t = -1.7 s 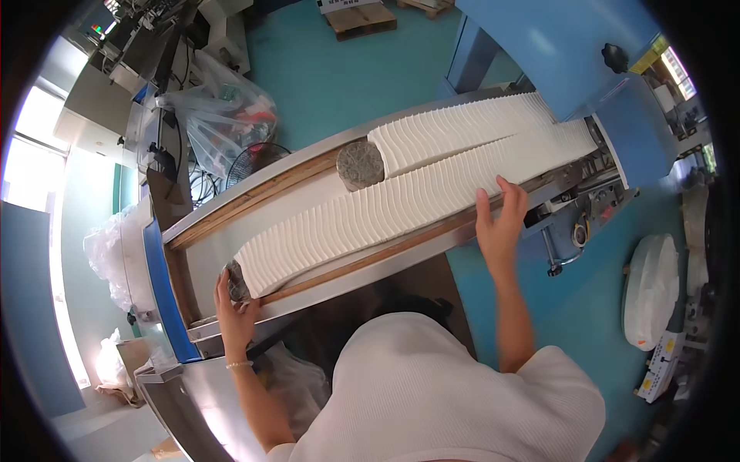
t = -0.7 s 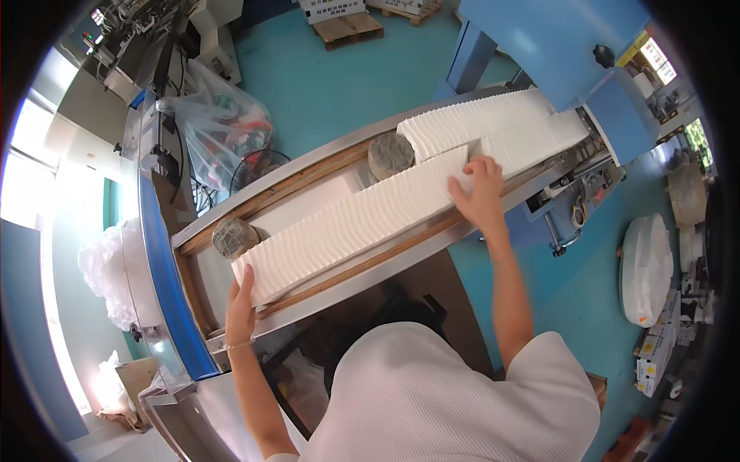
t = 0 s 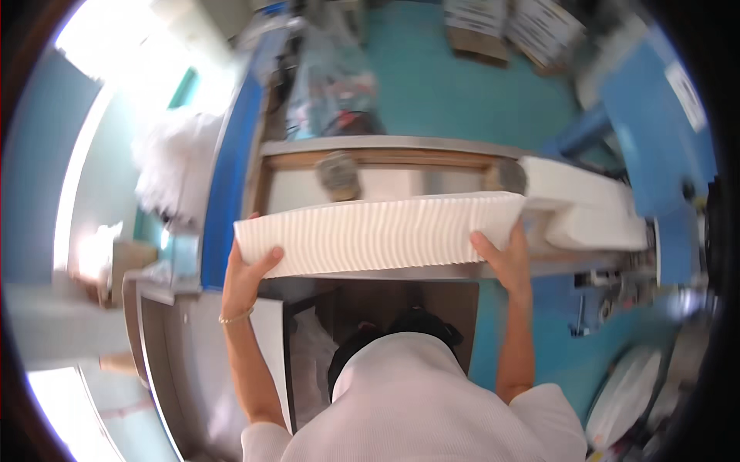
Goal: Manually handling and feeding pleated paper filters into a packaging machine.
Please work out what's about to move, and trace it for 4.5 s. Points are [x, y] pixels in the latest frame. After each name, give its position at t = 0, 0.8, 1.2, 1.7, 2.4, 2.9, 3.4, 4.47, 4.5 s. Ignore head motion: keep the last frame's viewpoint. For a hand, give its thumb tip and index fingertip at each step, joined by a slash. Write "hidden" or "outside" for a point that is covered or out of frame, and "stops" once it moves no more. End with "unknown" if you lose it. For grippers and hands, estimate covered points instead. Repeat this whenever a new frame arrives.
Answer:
long row of folded white paper filters: [379, 234] [228, 380] [212, 358] [214, 361] [212, 362] [217, 357] [237, 358] [248, 383] [249, 383]
round gray stone weight: [339, 176] [339, 176] [412, 197] [493, 225] [537, 233] [537, 233] hidden hidden hidden
left hand: [281, 248]/[260, 218] [289, 413]/[291, 417] [259, 385]/[261, 379] [247, 380]/[248, 376] [252, 392]/[258, 380] [165, 334]/[151, 341] [192, 375]/[191, 390] [249, 448]/outside [249, 448]/outside
right hand: [475, 235]/[495, 206] [181, 345]/[164, 336] [305, 200]/[306, 160] [481, 240]/[514, 214] [271, 379]/[290, 351] [270, 368]/[292, 342] [255, 321]/[266, 295] [233, 305]/[237, 306] [235, 302]/[238, 305]

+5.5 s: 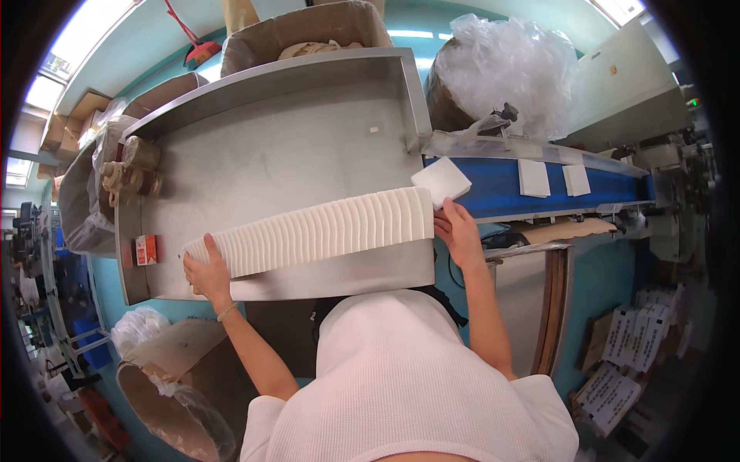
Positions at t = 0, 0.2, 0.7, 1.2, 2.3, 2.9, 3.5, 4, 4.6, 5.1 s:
long row of folded white paper filters: [310, 233] [307, 233] [311, 234] [317, 233] stops
folded white paper filter: [442, 181] [565, 169] [565, 169] [565, 169] [565, 169] [565, 169] hidden hidden hidden hidden
left hand: [208, 237]/[184, 253] [208, 237]/[185, 254] [214, 236]/[191, 255] [222, 233]/[195, 251] [233, 234]/[204, 249] [237, 232]/[207, 247] [239, 232]/[210, 247] [246, 231]/[215, 245] [254, 230]/[221, 242] [255, 232]/[221, 244]
right hand: [443, 202]/[436, 204] [412, 211]/[407, 209] [418, 215]/[410, 217] [434, 204]/[428, 207] [421, 213]/[416, 210] [420, 209]/[413, 213] [416, 212]/[408, 213] [422, 218]/[416, 216] [435, 220]/[427, 217] [423, 223]/[414, 221]

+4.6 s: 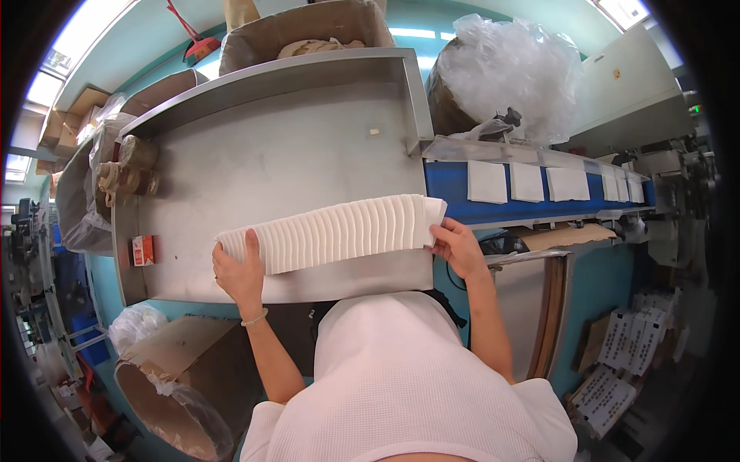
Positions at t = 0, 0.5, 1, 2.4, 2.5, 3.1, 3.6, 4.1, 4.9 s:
long row of folded white paper filters: [324, 234] [321, 236] [326, 229] [333, 222] [331, 221] [333, 224] [332, 222] [338, 221] [341, 224]
left hand: [251, 232]/[218, 244] [253, 234]/[219, 246] [267, 229]/[231, 237] [275, 222]/[242, 228] [275, 222]/[243, 228] [278, 223]/[246, 229] [282, 222]/[249, 227] [284, 223]/[253, 228] [287, 226]/[255, 226]
right hand: [435, 224]/[427, 221] [423, 227]/[413, 224] [426, 213]/[416, 210] [429, 201]/[421, 203] [432, 207]/[423, 209] [427, 222]/[418, 222] [428, 201]/[416, 207] [429, 209]/[418, 209] [445, 206]/[435, 203]

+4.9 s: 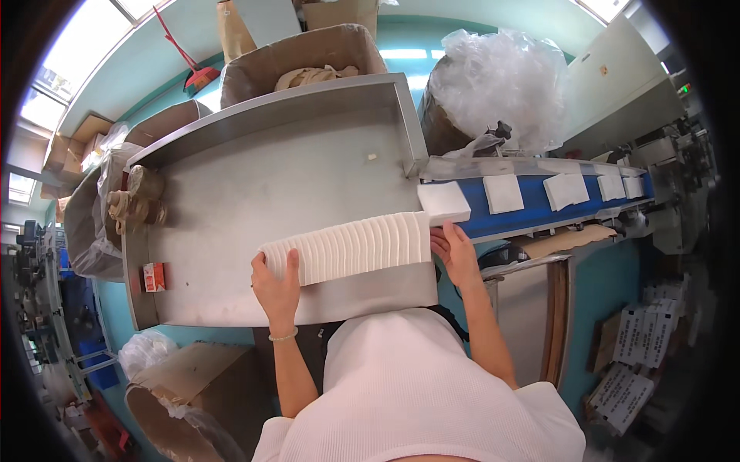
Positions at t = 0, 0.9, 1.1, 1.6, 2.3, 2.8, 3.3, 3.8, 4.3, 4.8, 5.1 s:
long row of folded white paper filters: [345, 248] [350, 247] [342, 247] [341, 243] [348, 243] [351, 241] stops
folded white paper filter: [444, 202] [509, 195] [509, 195] [509, 195] [509, 195] hidden hidden hidden hidden hidden hidden
left hand: [293, 252]/[262, 253] [301, 253]/[272, 251] [279, 251]/[265, 253] [295, 252]/[270, 247] [312, 248]/[269, 234] [334, 254]/[283, 229] [347, 258]/[297, 230] stops
right hand: [443, 223]/[434, 222] [441, 220]/[428, 225] [420, 226]/[411, 227] [413, 231]/[407, 227] [419, 237]/[408, 234] [410, 230]/[399, 233] [404, 236]/[400, 233] [404, 237]/[398, 237] [413, 244]/[412, 228] [411, 242]/[420, 219] [421, 236]/[416, 230]

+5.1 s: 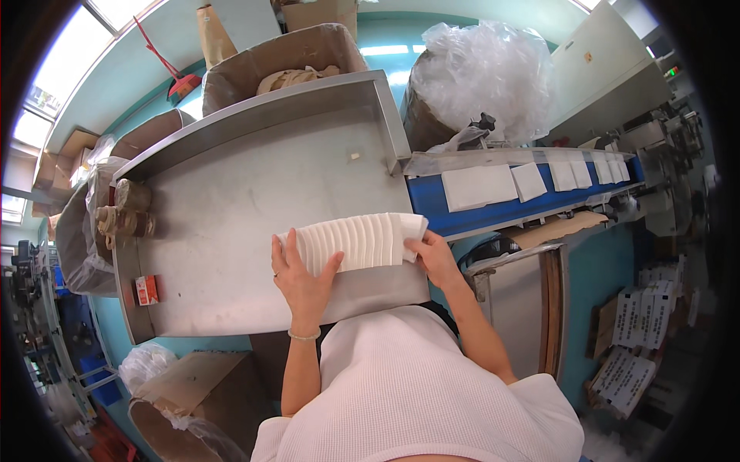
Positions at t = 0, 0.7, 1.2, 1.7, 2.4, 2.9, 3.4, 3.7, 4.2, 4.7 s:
long row of folded white paper filters: [345, 243] [362, 240] [350, 241] [353, 239] [353, 238] [355, 239] [360, 237] [356, 239] stops
left hand: [337, 255]/[289, 232] [351, 255]/[303, 228] [350, 254]/[304, 228] unknown
right hand: [410, 234]/[405, 227] [425, 221]/[418, 222] [417, 235]/[408, 232] [402, 230]/[390, 233] [394, 233]/[389, 233] [391, 234]/[389, 232] [394, 234]/[393, 233] [407, 236]/[401, 236] [392, 236]/[383, 238] [385, 236]/[382, 235]

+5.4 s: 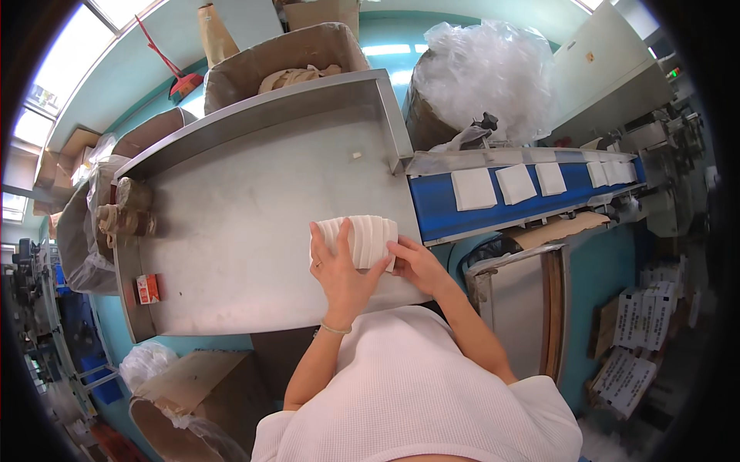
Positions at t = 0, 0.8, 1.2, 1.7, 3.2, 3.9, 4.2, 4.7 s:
long row of folded white paper filters: [353, 241] [349, 239] [362, 238] [336, 239] [357, 241] [352, 245] [320, 241] [373, 242]
folded white paper filter: hidden [414, 209] [519, 181] stops
folded white paper filter: hidden hidden hidden [387, 227] [469, 186] stops
folded white paper filter: hidden hidden hidden hidden [395, 248] [419, 195] stops
folded white paper filter: hidden hidden hidden hidden hidden [383, 245] [367, 230] [447, 191]
left hand: [379, 256]/[346, 222] [378, 256]/[347, 221] [378, 252]/[329, 223] [356, 256]/[310, 227] [379, 258]/[330, 227] [372, 258]/[332, 228] [336, 255]/[304, 233] [373, 256]/[342, 229]
right hand: [392, 241]/[384, 241] [419, 225]/[410, 226] [389, 232]/[382, 233] [391, 238]/[385, 234] [392, 246]/[384, 246] [380, 247]/[371, 251] [378, 239]/[371, 236] [388, 231]/[386, 235]

